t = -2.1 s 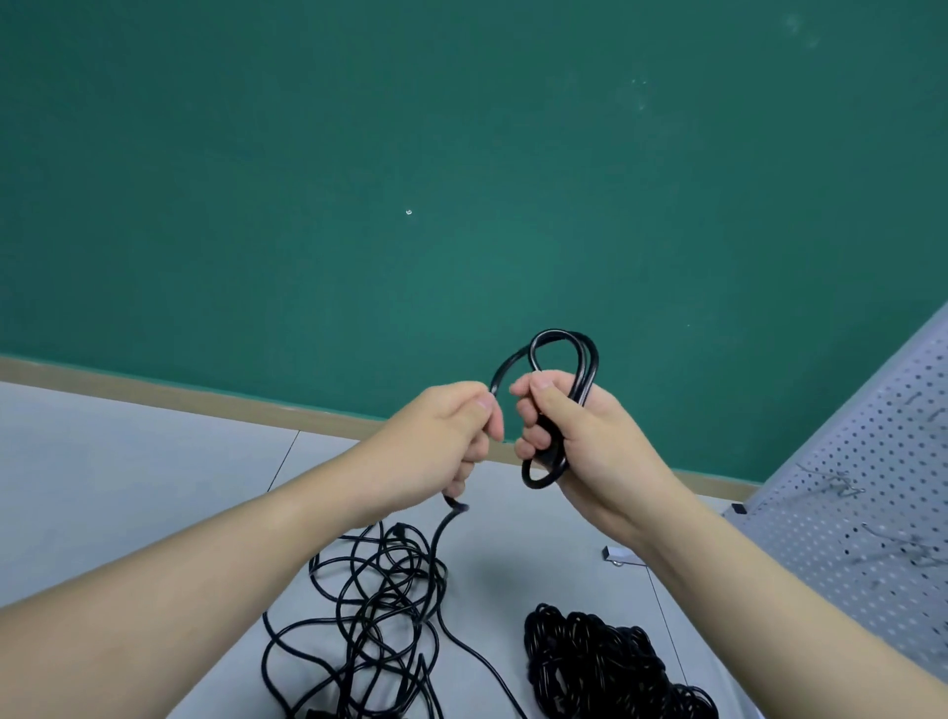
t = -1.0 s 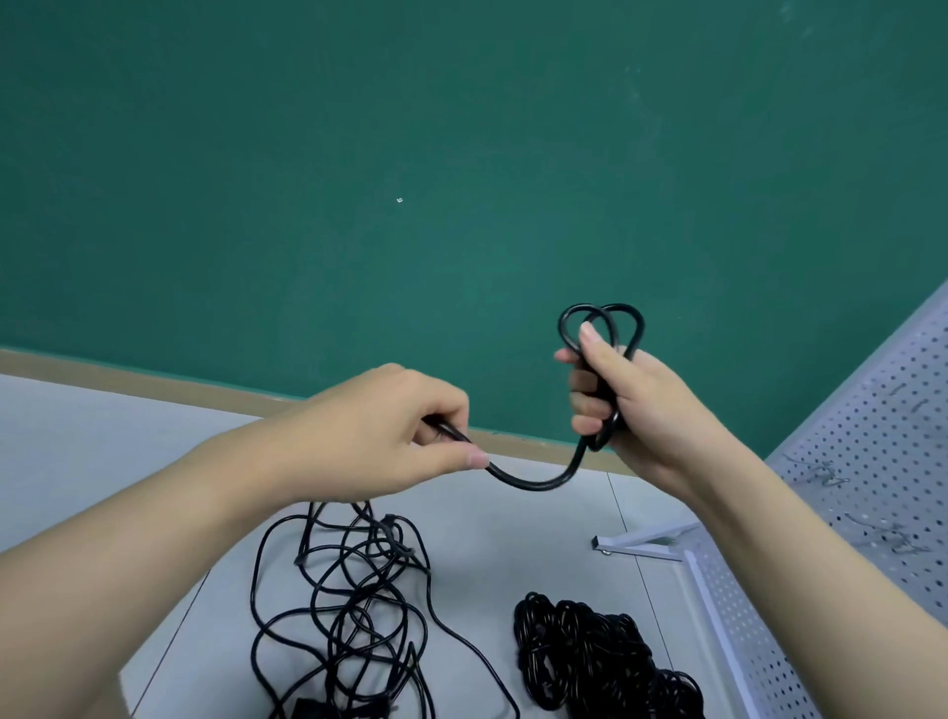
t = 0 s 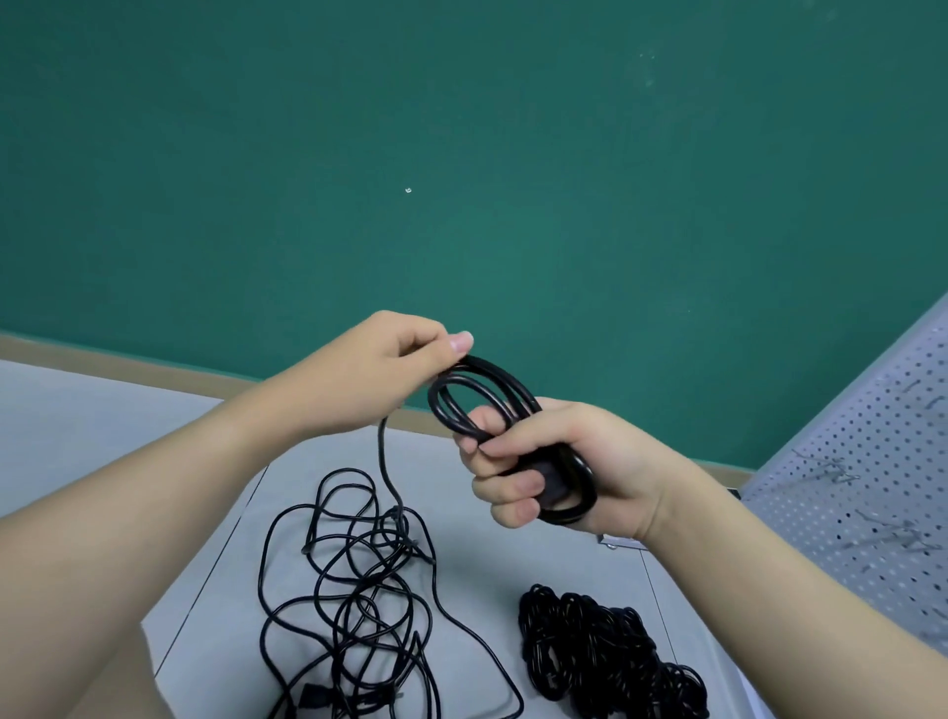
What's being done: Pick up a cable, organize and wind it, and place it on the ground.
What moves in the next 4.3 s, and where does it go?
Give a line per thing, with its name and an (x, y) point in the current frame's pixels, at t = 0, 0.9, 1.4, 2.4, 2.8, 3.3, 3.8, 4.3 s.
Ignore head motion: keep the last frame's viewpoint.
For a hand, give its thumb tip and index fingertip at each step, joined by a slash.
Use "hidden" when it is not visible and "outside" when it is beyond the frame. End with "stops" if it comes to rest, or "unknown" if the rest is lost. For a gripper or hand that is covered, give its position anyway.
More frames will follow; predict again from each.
black power cable: (518, 433) (554, 383) (665, 355) (557, 404) (591, 363) (582, 371) (728, 343) (552, 414)
left hand: (475, 338)/(415, 377) (514, 381)/(494, 455) (473, 395)/(442, 427) (458, 318)/(422, 384) (491, 363)/(462, 425) (533, 404)/(485, 482) (497, 402)/(422, 421) (520, 365)/(508, 394)
right hand: (481, 460)/(481, 445) (509, 366)/(496, 379) (633, 299)/(630, 326) (510, 374)/(510, 396) (548, 350)/(549, 346) (540, 347)/(540, 349) (692, 308)/(710, 326) (505, 378)/(505, 415)

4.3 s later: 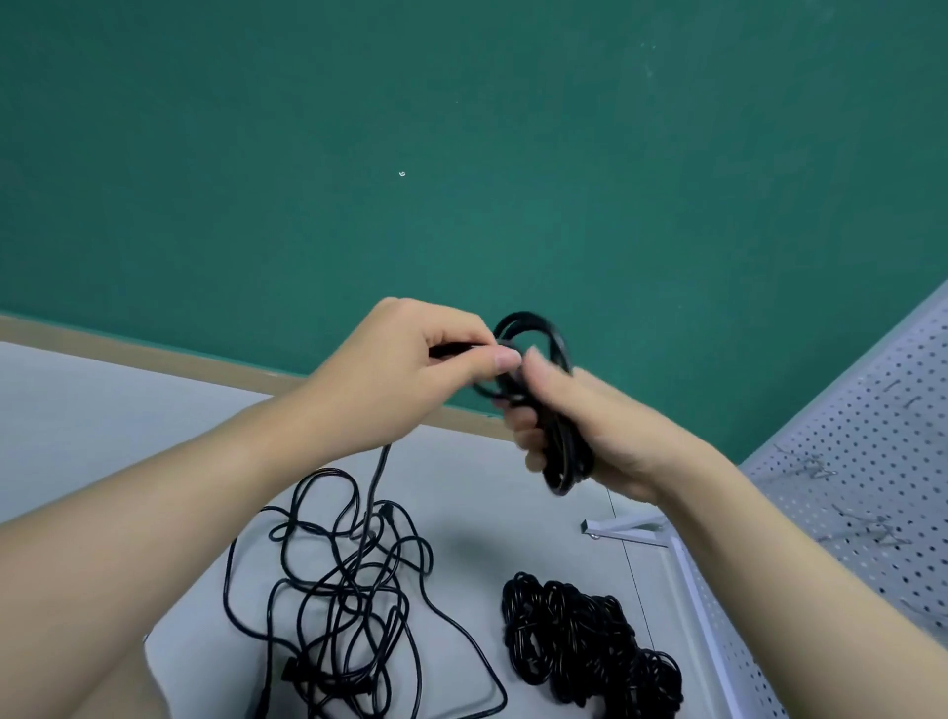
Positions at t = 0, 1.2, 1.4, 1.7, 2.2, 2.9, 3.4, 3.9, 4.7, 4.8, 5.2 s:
black power cable: (544, 403) (509, 429) (503, 454) (482, 501) (581, 384) (612, 357) (661, 344) (520, 435) (550, 375) (546, 385) (672, 330)
left hand: (512, 353)/(499, 382) (493, 343)/(497, 359) (508, 368)/(501, 386) (518, 368)/(452, 407) (477, 384)/(436, 429) (503, 407)/(464, 471) (495, 350)/(476, 390) (524, 378)/(445, 388) (504, 364)/(466, 417) (513, 372)/(471, 435) (507, 399)/(439, 439)
right hand: (497, 365)/(495, 404) (477, 432)/(448, 431) (452, 460)/(449, 445) (399, 491)/(436, 489) (536, 335)/(566, 373) (586, 306)/(587, 314) (641, 268)/(637, 308) (478, 451)/(473, 427) (518, 362)/(489, 340) (506, 358)/(484, 351) (641, 281)/(648, 295)

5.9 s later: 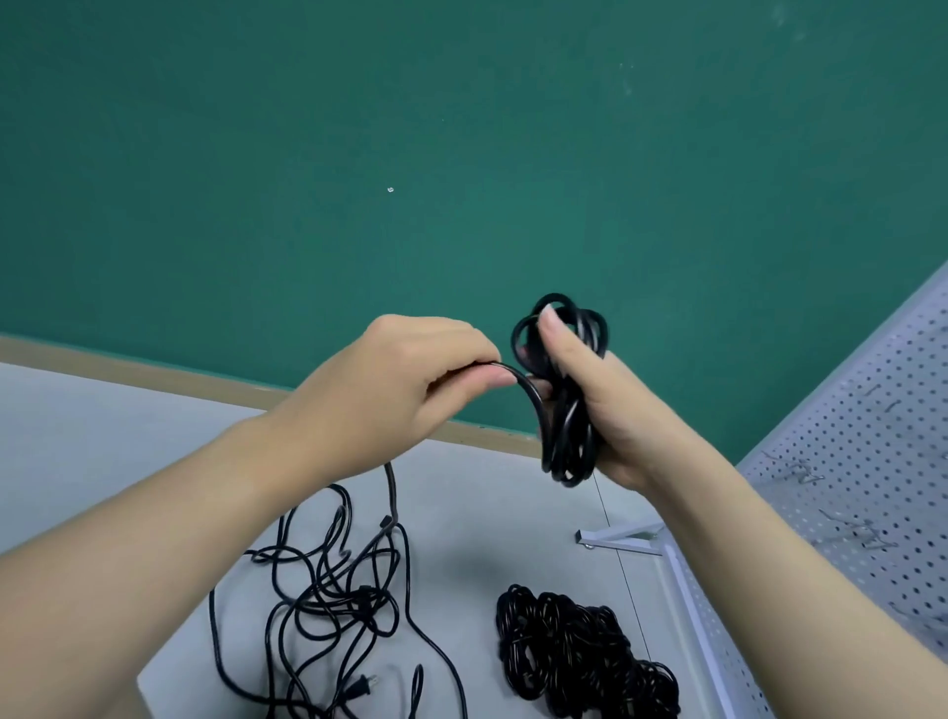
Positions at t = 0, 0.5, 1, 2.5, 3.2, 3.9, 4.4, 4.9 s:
black power cable: (566, 388) (517, 468) (500, 455) (544, 400) (663, 366) (586, 385) (519, 419) (510, 459)
left hand: (503, 358)/(484, 371) (527, 404)/(451, 373) (461, 300)/(419, 386) (506, 423)/(471, 487) (478, 419)/(429, 435) (481, 321)/(483, 350) (499, 345)/(487, 352) (486, 312)/(463, 368)
right hand: (524, 310)/(531, 361) (521, 494)/(446, 457) (495, 475)/(411, 445) (507, 388)/(512, 386) (643, 318)/(645, 339) (558, 304)/(547, 348) (451, 415)/(474, 428) (500, 468)/(442, 450)

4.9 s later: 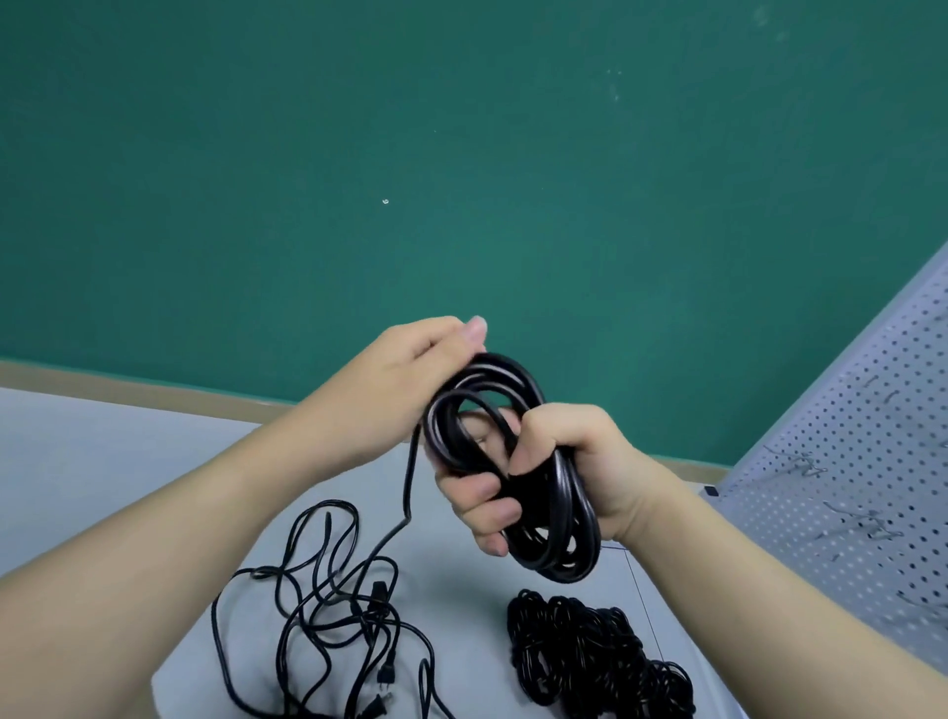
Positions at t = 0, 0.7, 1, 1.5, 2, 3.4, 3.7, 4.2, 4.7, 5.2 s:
black power cable: (518, 467) (564, 380) (555, 392) (691, 329) (671, 349) (495, 467) (501, 458) (562, 384) (574, 365) (689, 326)
left hand: (489, 323)/(467, 378) (514, 383)/(514, 434) (515, 414)/(496, 455) (524, 432)/(492, 498) (506, 396)/(466, 418) (505, 394)/(439, 400) (474, 311)/(467, 400) (490, 380)/(454, 449) (513, 373)/(469, 464) (481, 388)/(427, 422)
right hand: (510, 477)/(451, 461) (539, 372)/(501, 362) (529, 396)/(499, 375) (698, 295)/(684, 291) (656, 310)/(649, 321) (454, 488)/(423, 480) (469, 488)/(434, 446) (520, 398)/(513, 366) (515, 368)/(518, 345) (656, 302)/(651, 279)

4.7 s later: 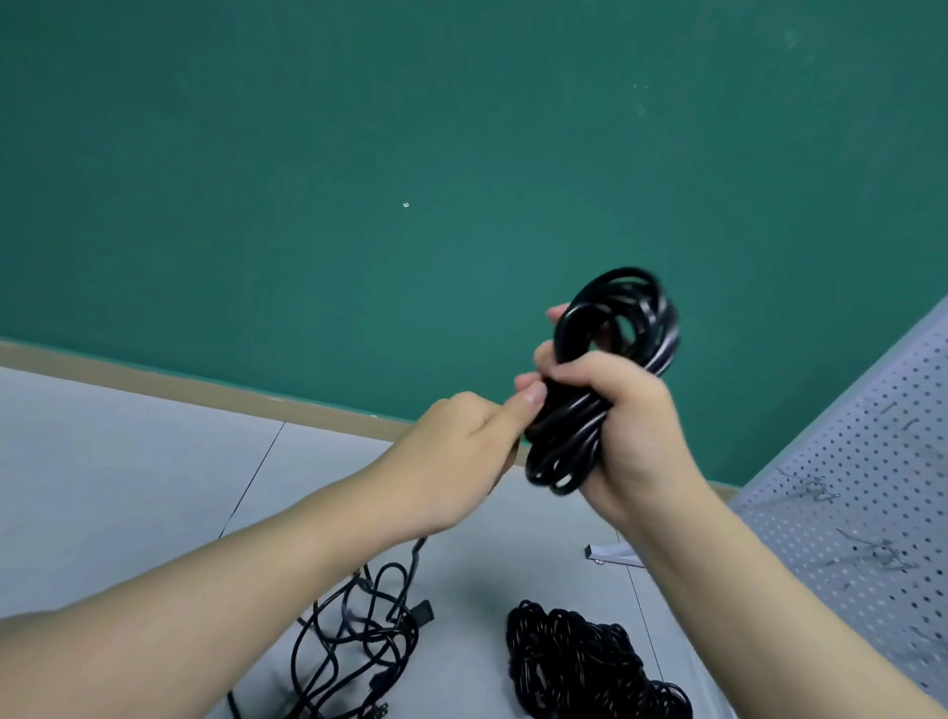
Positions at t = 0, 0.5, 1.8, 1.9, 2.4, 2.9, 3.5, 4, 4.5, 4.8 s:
black power cable: (595, 378) (714, 344) (539, 488) (542, 477) (652, 368) (565, 394) (660, 344) (689, 340) (543, 386) (498, 453)
left hand: (533, 383)/(484, 471) (500, 396)/(445, 427) (530, 413)/(473, 387) (514, 340)/(479, 386) (488, 361)/(458, 423) (509, 391)/(470, 439) (502, 368)/(476, 432) (480, 358)/(423, 398) (504, 356)/(494, 385) (513, 374)/(482, 368)
right hand: (536, 378)/(541, 355) (678, 318)/(674, 295) (523, 501)/(443, 506) (535, 486)/(448, 475) (635, 354)/(579, 316) (538, 415)/(495, 383) (651, 320)/(646, 307) (683, 318)/(687, 318) (513, 335)/(483, 366) (469, 464)/(438, 435)

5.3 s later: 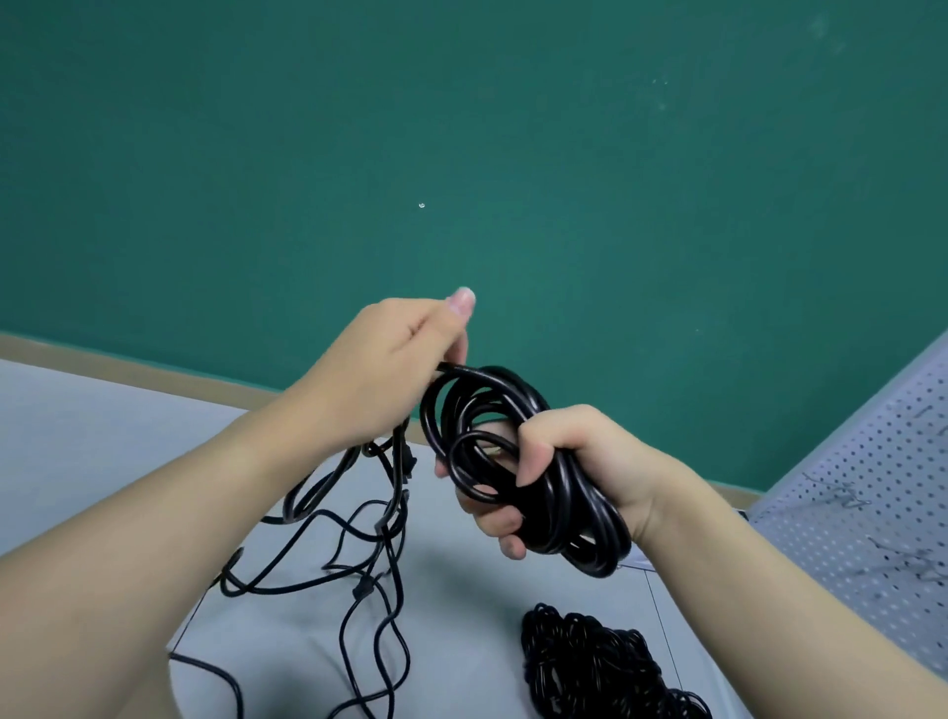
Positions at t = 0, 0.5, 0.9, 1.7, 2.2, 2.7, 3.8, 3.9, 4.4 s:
black power cable: (524, 468) (653, 382) (666, 393) (588, 427) (592, 429) (593, 419) (741, 357) (709, 367) (566, 456)
left hand: (466, 289)/(447, 368) (510, 404)/(448, 420) (474, 375)/(435, 399) (508, 362)/(482, 416) (497, 350)/(493, 413) (523, 379)/(495, 457) (553, 414)/(469, 440) (556, 427)/(477, 446) (572, 419)/(538, 443)
right hand: (530, 485)/(447, 457) (653, 367)/(564, 332) (668, 373)/(589, 336) (565, 443)/(513, 420) (574, 439)/(531, 398) (573, 425)/(509, 393) (710, 317)/(695, 330) (661, 329)/(655, 344) (508, 483)/(505, 468)

